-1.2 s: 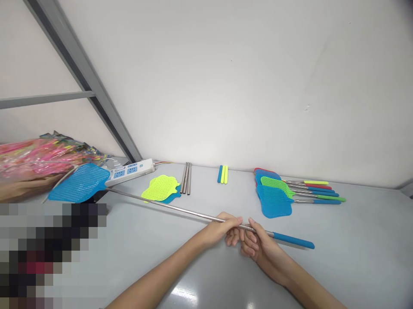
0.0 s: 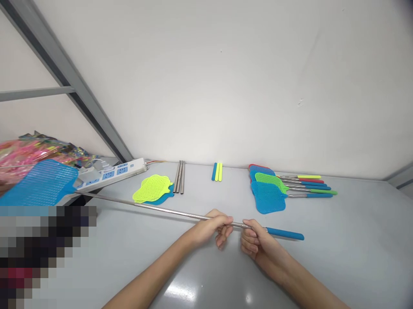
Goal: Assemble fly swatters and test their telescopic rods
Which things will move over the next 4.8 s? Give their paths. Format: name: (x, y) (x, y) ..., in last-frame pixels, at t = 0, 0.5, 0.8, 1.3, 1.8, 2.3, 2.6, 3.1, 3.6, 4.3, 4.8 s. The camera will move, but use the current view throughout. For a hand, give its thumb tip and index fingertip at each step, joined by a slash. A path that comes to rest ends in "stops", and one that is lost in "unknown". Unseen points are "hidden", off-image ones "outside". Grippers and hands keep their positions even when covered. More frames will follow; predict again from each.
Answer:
blue telescopic fly swatter: (173, 212) (173, 209) (172, 209) (171, 206) (171, 205) (167, 203) (167, 203) (165, 202) (164, 200) stops
left hand: (233, 217)/(228, 239) (229, 215)/(222, 233) (227, 213)/(218, 230) (220, 210)/(210, 225) (216, 208)/(206, 224) (212, 205)/(202, 221) (211, 205)/(200, 219) (207, 203)/(196, 217) (205, 202)/(194, 215) (202, 200)/(191, 214) (201, 199)/(189, 214)
right hand: (246, 219)/(256, 236) (247, 216)/(258, 233) (249, 216)/(259, 233) (251, 213)/(263, 231) (253, 213)/(265, 229) (256, 210)/(269, 225) (258, 208)/(270, 225) (259, 208)/(272, 222) (261, 207)/(273, 222) (264, 204)/(277, 218) (266, 202)/(279, 217)

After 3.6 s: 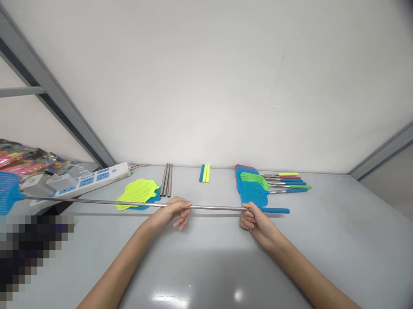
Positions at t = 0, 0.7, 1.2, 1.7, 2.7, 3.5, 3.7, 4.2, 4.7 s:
blue telescopic fly swatter: (148, 204) (148, 204) (148, 203) (149, 204) (155, 206) (155, 210) (157, 209) (162, 210) (167, 198)
left hand: (192, 204)/(180, 218) (189, 202)/(177, 217) (187, 201)/(176, 216) (187, 201)/(176, 215) (196, 201)/(186, 219) (197, 204)/(190, 221) (197, 204)/(191, 221) (199, 204)/(190, 222) (187, 190)/(186, 207)
right hand: (244, 205)/(256, 218) (247, 202)/(259, 214) (249, 200)/(261, 213) (251, 199)/(263, 211) (255, 195)/(266, 209) (256, 194)/(264, 209) (256, 195)/(265, 209) (257, 196)/(266, 210) (262, 193)/(271, 209)

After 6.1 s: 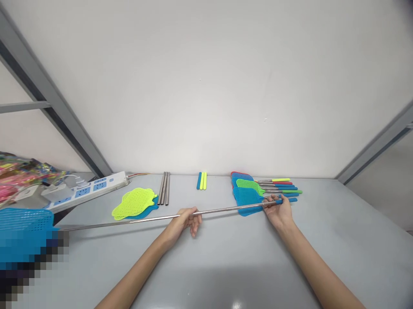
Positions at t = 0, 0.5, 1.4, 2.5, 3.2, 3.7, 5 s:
blue telescopic fly swatter: (163, 218) (164, 217) (168, 223) (167, 226) (166, 225) (167, 225) (172, 231)
left hand: (197, 207)/(201, 223) (199, 207)/(207, 220) (204, 210)/(209, 229) (205, 215)/(206, 240) (202, 214)/(201, 238) (202, 215)/(199, 237) (208, 215)/(209, 242)
right hand: (280, 194)/(276, 197) (281, 196)/(278, 197) (302, 194)/(288, 193) (288, 202)/(291, 210) (277, 206)/(286, 212) (277, 207)/(286, 212) (289, 206)/(287, 207)

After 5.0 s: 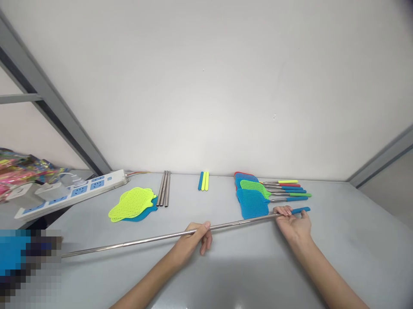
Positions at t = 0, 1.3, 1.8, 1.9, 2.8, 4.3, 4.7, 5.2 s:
blue telescopic fly swatter: (171, 236) (170, 228) (192, 209) (193, 206) (219, 211) (241, 225) (247, 225) (249, 227)
left hand: (210, 221)/(211, 251) (228, 215)/(231, 236) (198, 201)/(207, 201) (185, 199)/(196, 200) (189, 205)/(202, 208) (193, 218)/(206, 224) (179, 203)/(198, 216) (192, 216)/(207, 226)
right hand: (298, 211)/(296, 212) (284, 208)/(292, 215) (308, 206)/(315, 210) (308, 207)/(315, 208) (259, 206)/(253, 209) (225, 215)/(228, 237) (228, 214)/(232, 235) (230, 217)/(236, 242)

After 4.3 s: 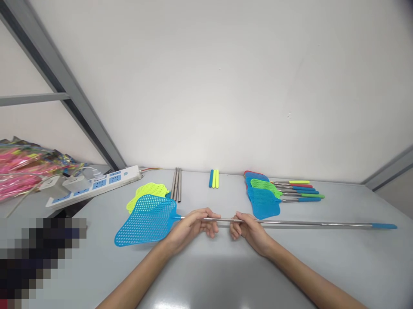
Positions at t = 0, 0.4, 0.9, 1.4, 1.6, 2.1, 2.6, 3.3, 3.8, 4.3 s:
blue telescopic fly swatter: (255, 221) (262, 221) (264, 224) (263, 225) (263, 226) (261, 227) (263, 230) (267, 235) (259, 226) (259, 221)
left hand: (208, 212)/(220, 218) (194, 198)/(213, 211) (207, 210)/(222, 221) (213, 217)/(230, 224) (214, 217)/(231, 224) (217, 217)/(237, 226) (221, 220)/(239, 228) (224, 222)/(242, 233) (218, 219)/(233, 230) (211, 213)/(224, 213)
right hand: (238, 211)/(242, 232) (241, 211)/(245, 230) (243, 213)/(250, 237) (241, 215)/(251, 240) (242, 216)/(251, 242) (240, 216)/(247, 244) (239, 217)/(240, 250) (241, 220)/(235, 256) (245, 214)/(254, 237) (245, 216)/(253, 235)

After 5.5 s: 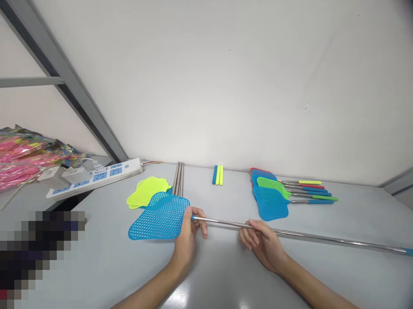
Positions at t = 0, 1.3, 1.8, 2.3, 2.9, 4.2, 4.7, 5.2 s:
blue telescopic fly swatter: (270, 229) (274, 231) (276, 231) (278, 231) (281, 233) (265, 228) (267, 229) (270, 231)
left hand: (192, 208)/(202, 216) (199, 210)/(215, 217) (201, 212)/(220, 218) (205, 212)/(225, 218) (210, 217)/(230, 223) (184, 208)/(200, 205) (191, 207)/(205, 209) (197, 209)/(215, 213)
right hand: (251, 220)/(261, 243) (248, 219)/(257, 244) (249, 219)/(256, 244) (249, 218)/(254, 243) (249, 218)/(252, 247) (253, 216)/(256, 238) (253, 214)/(252, 242) (251, 216)/(250, 242)

